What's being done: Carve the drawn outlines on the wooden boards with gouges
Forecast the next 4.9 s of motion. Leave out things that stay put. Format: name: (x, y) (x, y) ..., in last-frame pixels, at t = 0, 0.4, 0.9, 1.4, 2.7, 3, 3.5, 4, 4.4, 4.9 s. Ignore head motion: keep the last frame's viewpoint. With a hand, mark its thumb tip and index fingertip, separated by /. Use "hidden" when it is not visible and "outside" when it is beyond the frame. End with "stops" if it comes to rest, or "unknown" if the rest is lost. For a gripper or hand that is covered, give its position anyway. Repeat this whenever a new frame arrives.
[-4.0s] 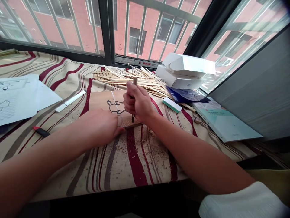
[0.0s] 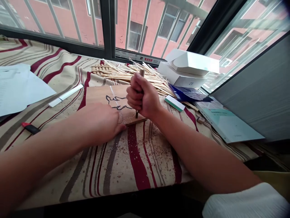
wooden-handled gouge: (139, 94) (144, 92) (167, 100) (156, 117) stops
thin metal file with black handle: hidden (162, 120) (162, 120) (162, 121) (146, 135) (143, 133) (144, 133) (157, 141) (153, 139) (150, 140)
left hand: (124, 125)/(108, 130) (126, 125)/(108, 130) (128, 123)/(109, 129) (128, 123)/(110, 129) (126, 124)/(109, 124) stops
right hand: (134, 67)/(140, 89) (127, 77)/(137, 90) (161, 101)/(156, 101) (174, 123)/(167, 115) (154, 144)/(143, 127) (150, 144)/(140, 127) (152, 146)/(141, 128) (158, 143)/(153, 122) (156, 143)/(149, 136) (154, 148)/(147, 137)

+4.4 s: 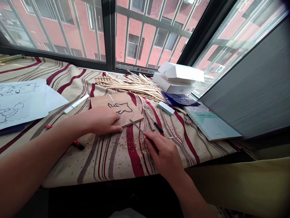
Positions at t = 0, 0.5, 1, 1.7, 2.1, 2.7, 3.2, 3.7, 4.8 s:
thin metal file with black handle: (145, 136) (143, 137) (141, 136) (141, 137) (138, 133) (142, 136) (140, 135) (140, 137) (140, 133)
right hand: (147, 139)/(143, 134) (146, 143)/(142, 135) (148, 146)/(141, 136) (148, 144)/(140, 135) (147, 143)/(139, 135) (150, 144)/(142, 135) (149, 145)/(141, 137) (147, 142)/(140, 137) (148, 141)/(141, 136)

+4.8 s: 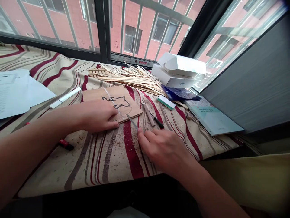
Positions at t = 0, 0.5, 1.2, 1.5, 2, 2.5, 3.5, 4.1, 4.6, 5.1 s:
right hand: (149, 139)/(140, 133) (148, 140)/(140, 134) (148, 139)/(140, 134) (148, 137)/(141, 133) (150, 137)/(142, 131) (148, 138)/(141, 126) (155, 138)/(148, 136) (151, 141)/(145, 136) (149, 140)/(143, 136) (155, 139)/(148, 137)

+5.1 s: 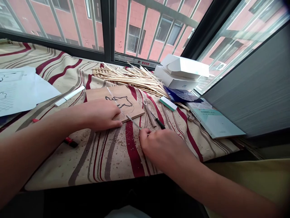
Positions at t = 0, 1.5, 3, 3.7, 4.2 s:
left hand: (123, 123)/(110, 122) (120, 101)/(111, 103) (121, 95)/(116, 89) stops
right hand: (156, 138)/(149, 136) (150, 140)/(143, 132) (153, 141)/(144, 135) (153, 142)/(143, 136) (151, 144)/(142, 137)

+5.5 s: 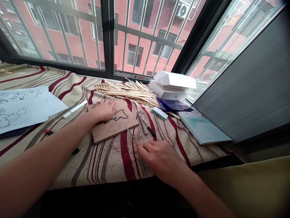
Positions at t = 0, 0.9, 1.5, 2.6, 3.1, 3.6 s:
thin metal file with black handle: (138, 143) (145, 140) (138, 141) (135, 142) (134, 140) (136, 141)
right hand: (142, 151)/(135, 144) (147, 144)/(142, 137) (144, 151)/(137, 141) (144, 149)/(141, 152) (142, 150)/(139, 151) (142, 147)/(141, 152)

